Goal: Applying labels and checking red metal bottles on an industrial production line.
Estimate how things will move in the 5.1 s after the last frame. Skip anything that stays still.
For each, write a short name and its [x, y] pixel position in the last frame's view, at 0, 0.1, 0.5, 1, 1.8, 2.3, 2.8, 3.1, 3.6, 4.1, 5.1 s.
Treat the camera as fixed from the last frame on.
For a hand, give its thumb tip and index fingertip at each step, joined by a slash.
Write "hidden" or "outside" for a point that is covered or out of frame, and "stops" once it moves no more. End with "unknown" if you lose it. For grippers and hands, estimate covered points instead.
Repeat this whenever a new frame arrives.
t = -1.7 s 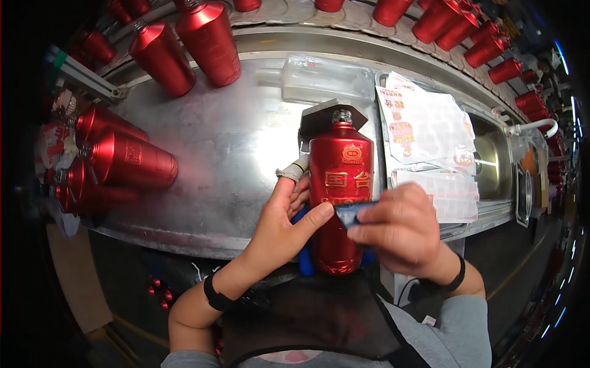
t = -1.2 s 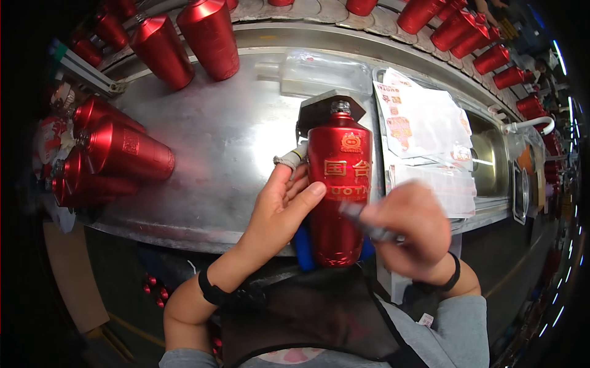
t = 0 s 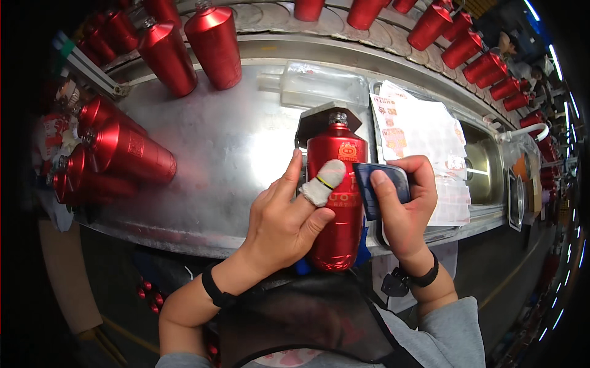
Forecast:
dark blue squeegee: [380, 188] [389, 191] [390, 187] [391, 193] [391, 197] [395, 183] [380, 193] [368, 212] [303, 251] [354, 238] [377, 206]
left hand: [335, 213]/[332, 174] [329, 207]/[321, 173] [339, 209]/[338, 171] [365, 213]/[349, 197] [330, 177]/[333, 151] [349, 184]/[344, 165] [323, 224]/[325, 196] [311, 205]/[306, 166] [284, 203]/[276, 167] [317, 187]/[310, 155] [309, 204]/[297, 162]
right hand: [378, 175]/[392, 168] [385, 176]/[397, 171] [388, 176]/[400, 171] [390, 180]/[401, 176] [390, 187]/[400, 179] [392, 172]/[401, 164] [378, 205]/[383, 194] [370, 230]/[364, 219] [321, 258]/[305, 246] [345, 230]/[356, 217] [379, 191]/[389, 192]

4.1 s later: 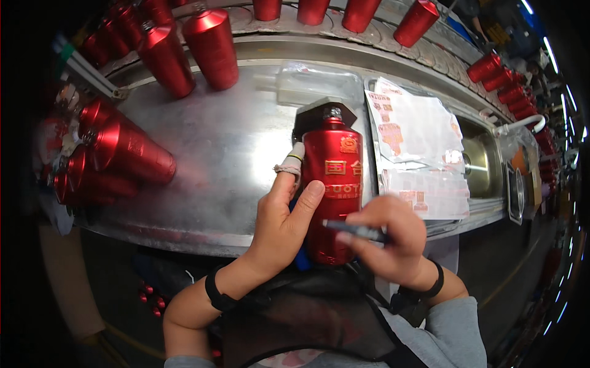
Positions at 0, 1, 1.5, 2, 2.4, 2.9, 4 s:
dark blue squeegee: [356, 231] [377, 200] [379, 203] [378, 203] [377, 202] [383, 202] [391, 150]
left hand: [318, 183]/[310, 152] [311, 200]/[298, 159] [341, 216]/[338, 185] [321, 224]/[317, 191] [323, 195]/[323, 166] [360, 188]/[356, 170] [331, 154]/[326, 138]
right hand: [346, 223]/[357, 211] [379, 185]/[388, 186] [379, 186]/[388, 185] [379, 185]/[388, 183] [378, 188]/[387, 187] [382, 191]/[392, 188] [375, 150]/[388, 142]

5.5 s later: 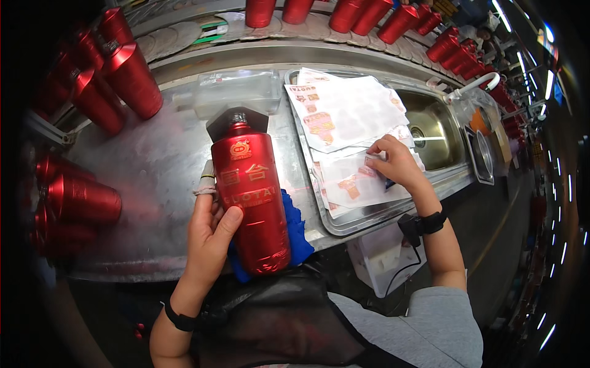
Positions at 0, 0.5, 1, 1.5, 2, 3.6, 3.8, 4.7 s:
small square gold decal: [368, 170] [365, 161] [258, 263] [260, 235] stops
left hand: [237, 207]/[217, 166] [244, 235]/[211, 183] [248, 244]/[216, 185] [263, 244]/[219, 189] [257, 243]/[217, 188] [258, 246]/[219, 188] [260, 248]/[219, 188] [260, 238]/[222, 183]
right hand: [371, 164]/[373, 153] [367, 155]/[371, 152] [283, 248]/[284, 238] [273, 234]/[288, 213] [271, 248]/[293, 216] [273, 249]/[294, 217] [273, 249]/[294, 217] [269, 240]/[293, 217]

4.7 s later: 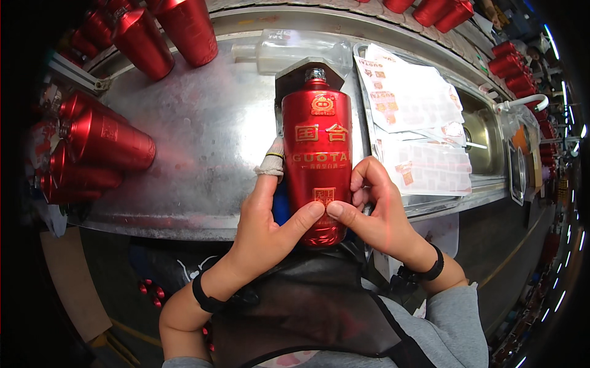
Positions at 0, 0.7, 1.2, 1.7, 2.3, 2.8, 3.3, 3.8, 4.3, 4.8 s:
dark blue squeegee: hidden hidden hidden hidden [368, 172] [339, 247] [305, 248] [388, 200] [376, 216] [371, 222]
left hand: [321, 205]/[284, 141] [319, 189]/[292, 139] [308, 216]/[281, 153] [308, 217]/[278, 152] [317, 217]/[284, 149] [311, 217]/[287, 151] [297, 208]/[283, 154] [305, 242]/[289, 181] [324, 238]/[323, 212] [318, 212]/[320, 179]
right hand: [328, 209]/[355, 190] [328, 190]/[358, 187] [332, 217]/[354, 197] [344, 198]/[359, 193] [358, 169]/[368, 152] [353, 257]/[347, 254] [314, 268]/[300, 267] [380, 194]/[396, 185] [369, 215]/[386, 202] [364, 221]/[378, 209]

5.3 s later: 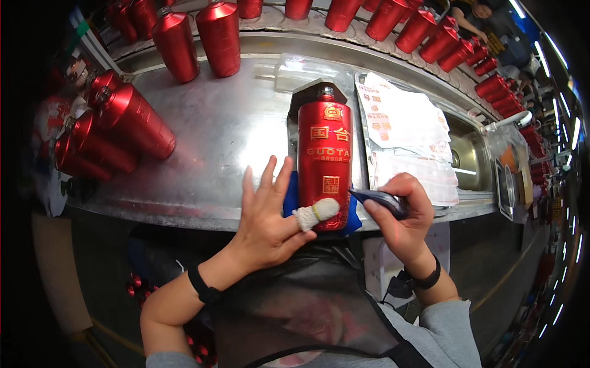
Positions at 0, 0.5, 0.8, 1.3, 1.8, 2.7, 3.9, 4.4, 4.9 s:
red metal bottle with gold lettering: [324, 161] [324, 161] [324, 161] [324, 161] [332, 176] [182, 331] [261, 363] hidden hidden
dark blue squeegee: [379, 201] [337, 212] [364, 199] [380, 203] hidden hidden hidden hidden hidden
blue cloth: [351, 216] [351, 216] [351, 216] [351, 216] [351, 216] [351, 216] [351, 216] [351, 216] [332, 182]
left hand: [314, 233]/[316, 210] [287, 229]/[292, 195] [306, 237]/[309, 203] [286, 98]/[286, 95] [342, 91]/[349, 104] [172, 337]/[170, 342] [257, 367]/outside [168, 329]/[167, 330] [185, 133]/[167, 108]
right hand: [368, 202]/[382, 194] [344, 229]/[339, 223] [359, 193]/[370, 187] [381, 194]/[384, 180] [349, 229]/[365, 191] [244, 211]/[226, 205] [292, 168]/[292, 154] [247, 221]/[237, 213] [329, 199]/[321, 187]

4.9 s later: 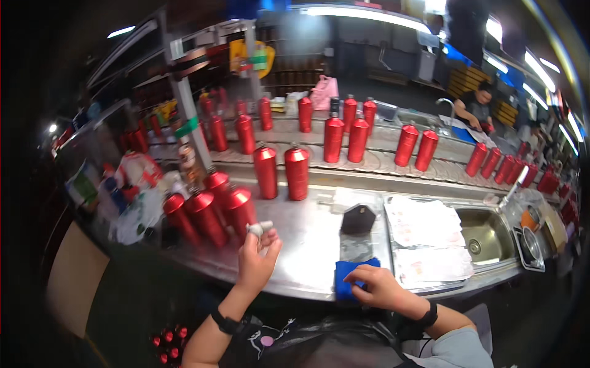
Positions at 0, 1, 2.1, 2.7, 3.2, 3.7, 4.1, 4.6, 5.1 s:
red metal bottle: [297, 172] [303, 205] [357, 258] [357, 251] [355, 251] [356, 250] [355, 250] [355, 246] [352, 243]
large gold lettering decal: [398, 237] [398, 237] [398, 237] [398, 237] [416, 220] [412, 214] [411, 215] [406, 219] [354, 233]
blue cloth: [355, 278] [365, 275] [375, 272] stops
left hand: [278, 242]/[269, 226] [300, 190]/[283, 167] [366, 251]/[342, 225] [361, 261]/[337, 231] [360, 261]/[338, 234] [360, 262]/[338, 235] [360, 262]/[338, 236] [354, 254]/[336, 230] [352, 250]/[335, 225]
right hand: [352, 287]/[349, 281] [378, 272]/[380, 252] [363, 307]/[376, 264] [406, 249]/[404, 240] [434, 229]/[427, 221] [420, 209]/[422, 206] [418, 208]/[419, 207] [417, 209]/[417, 207] [363, 216]/[362, 214]

